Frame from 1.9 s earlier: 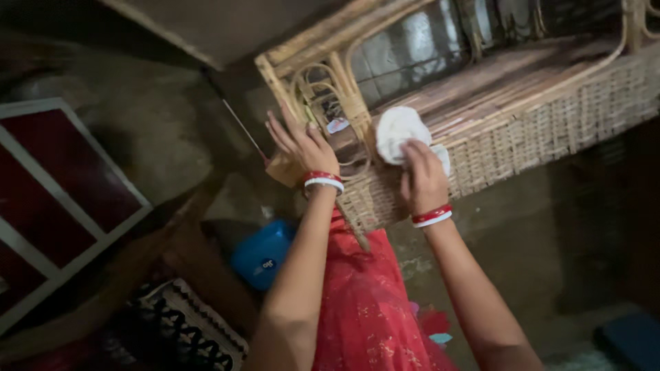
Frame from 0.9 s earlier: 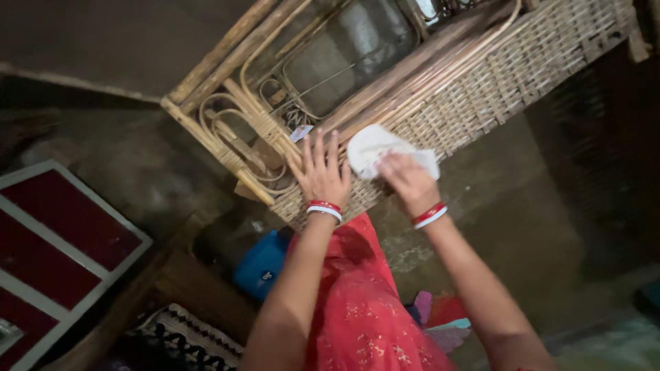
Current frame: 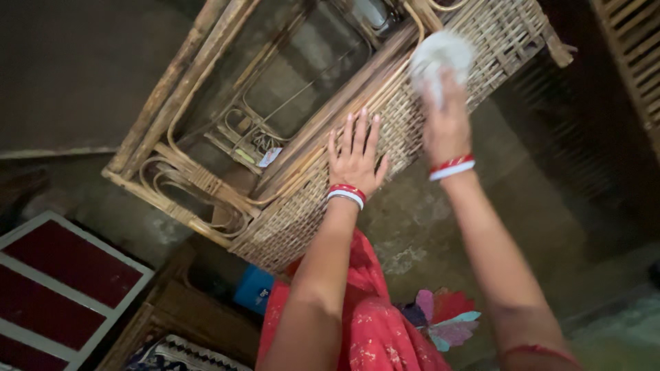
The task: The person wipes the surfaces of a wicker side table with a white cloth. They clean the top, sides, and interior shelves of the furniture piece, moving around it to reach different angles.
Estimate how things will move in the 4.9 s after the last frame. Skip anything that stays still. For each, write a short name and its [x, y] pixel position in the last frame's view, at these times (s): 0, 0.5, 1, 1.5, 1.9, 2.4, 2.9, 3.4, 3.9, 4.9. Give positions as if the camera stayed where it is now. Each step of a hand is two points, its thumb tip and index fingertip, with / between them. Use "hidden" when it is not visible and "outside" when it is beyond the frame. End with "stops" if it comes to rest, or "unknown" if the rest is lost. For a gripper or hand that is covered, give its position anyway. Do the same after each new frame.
white cloth: [441, 64] [533, 5] [443, 91] [354, 174] [270, 229] [253, 233] [206, 162] [211, 179] [309, 176] [324, 147]
left hand: [387, 155]/[375, 117] [385, 152]/[374, 114] [377, 165]/[371, 124] [245, 226]/[217, 206] [212, 236]/[186, 219] [221, 232]/[193, 214] [232, 215]/[203, 195] [238, 211]/[211, 191] [281, 204]/[245, 180] [278, 201]/[256, 175]
right hand: [438, 107]/[425, 75] [503, 34]/outside [410, 121]/[419, 78] [339, 201]/[329, 169] [270, 259]/[251, 238] [282, 246]/[262, 228] [212, 177]/[181, 155] [220, 203]/[191, 183] [307, 190]/[287, 181] [343, 160]/[321, 147]

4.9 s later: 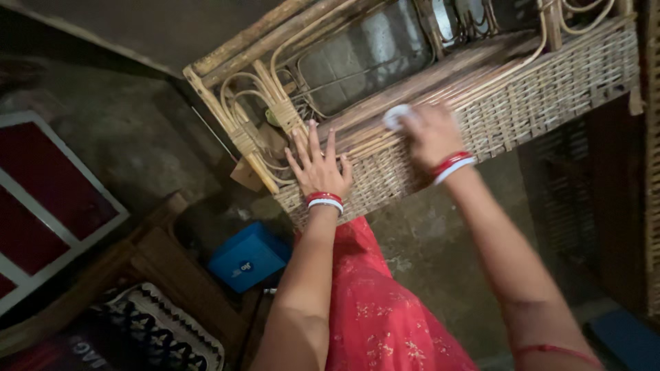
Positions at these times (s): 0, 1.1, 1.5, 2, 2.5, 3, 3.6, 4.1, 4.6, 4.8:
white cloth: [404, 118] [297, 76] [355, 33] [279, 28] outside outside outside outside outside outside
left hand: [342, 158]/[330, 128] [288, 94]/[228, 44] [288, 104]/[232, 36] [286, 107]/[240, 39] [291, 90]/[232, 23] [371, 8]/outside outside stops
right hand: [417, 134]/[403, 117] [307, 75]/[305, 53] [370, 32]/[373, 18] [274, 74]/[247, 31] [326, 5]/outside outside outside outside outside outside

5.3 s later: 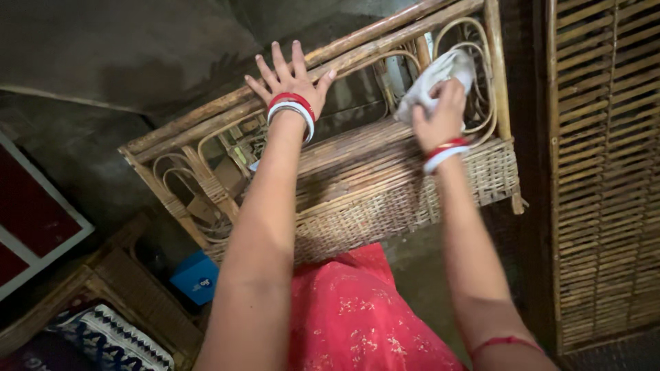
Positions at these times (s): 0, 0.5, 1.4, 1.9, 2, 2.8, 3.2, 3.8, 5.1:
white cloth: [438, 82] [474, 109] [509, 82] [456, 158] [436, 172] [450, 182] [349, 233] [452, 189] [446, 182]
left hand: [332, 73]/[293, 42] [334, 73]/[295, 40] [332, 74]/[294, 42] [333, 88]/[304, 43] [328, 109]/[305, 60] [298, 275]/[289, 226] [296, 269]/[279, 223] [348, 273]/[353, 217] [351, 260]/[357, 207]
right hand: [425, 105]/[437, 90] [489, 140]/[489, 121] [498, 108]/[517, 70] [447, 183]/[460, 147] [428, 198]/[436, 163] [430, 191]/[462, 178] [324, 250]/[346, 230] [425, 194]/[465, 186] [414, 195]/[455, 179]

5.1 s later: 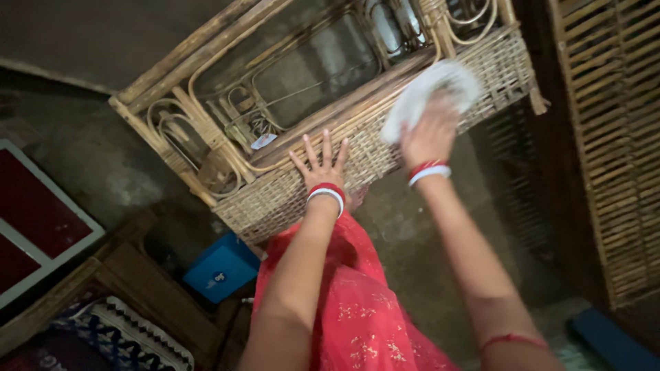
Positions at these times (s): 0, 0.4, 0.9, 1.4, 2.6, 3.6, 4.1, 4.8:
white cloth: [431, 97] [445, 79] [328, 169] [236, 191] [298, 187] [375, 55] outside [252, 162]
wicker side table: [330, 103] [330, 103] [330, 103] [330, 103] [309, 138] [252, 123] [284, 97] [234, 102]
left hand: [346, 200]/[345, 140] [344, 200]/[340, 138] [269, 208]/[245, 181] [207, 162]/[227, 155] [182, 180]/[201, 185] [74, 165]/[128, 147] [148, 138]/[117, 132] [236, 217]/[200, 182]
right hand: [401, 121]/[439, 91] [411, 96]/[452, 74] [299, 194]/[325, 167] [239, 226]/[228, 199] [294, 207]/[294, 155] [356, 59]/[347, 25] [440, 2]/outside [257, 197]/[248, 161]

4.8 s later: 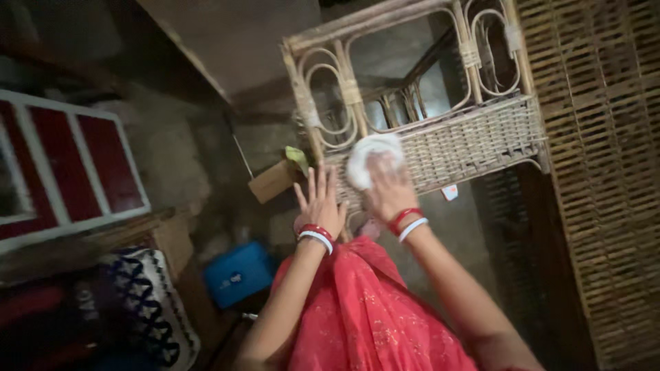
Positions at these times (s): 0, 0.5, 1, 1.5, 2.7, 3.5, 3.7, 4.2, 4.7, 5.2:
white cloth: [373, 160] [366, 156] [384, 170] [387, 170] [377, 158] [411, 153] [369, 167] [403, 167] [395, 160] [446, 138]
left hand: [348, 204]/[333, 165] [350, 204]/[330, 162] [356, 179]/[343, 149] [371, 155]/[371, 133] [324, 188]/[343, 132] [326, 187]/[354, 136] [330, 185]/[355, 135] [338, 162]/[356, 135] stops
right hand: [367, 191]/[371, 158] [361, 189]/[357, 163] [404, 168]/[396, 153] [409, 173]/[408, 153] [364, 174]/[377, 153] [392, 172]/[396, 144] [353, 187]/[353, 160] [378, 173]/[394, 147] [397, 165]/[418, 141] [429, 159]/[440, 134]

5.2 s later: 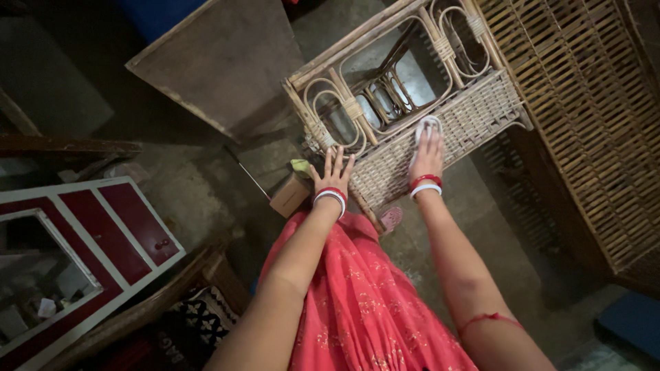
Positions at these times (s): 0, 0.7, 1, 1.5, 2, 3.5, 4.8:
white cloth: [428, 134] [407, 152] [370, 180] [388, 151] [447, 131] [465, 108] [428, 123]
left hand: [343, 179]/[352, 154] [347, 178]/[352, 155] [344, 180]/[353, 157] [367, 203]/[353, 163] [378, 200]/[359, 169] [396, 190]/[381, 159] [403, 184]/[389, 154]
right hand: [419, 154]/[422, 132] [399, 166]/[402, 141] [356, 205]/[354, 186] [385, 167]/[386, 151] [450, 139]/[444, 125] [457, 130]/[454, 119] [437, 142]/[424, 138]

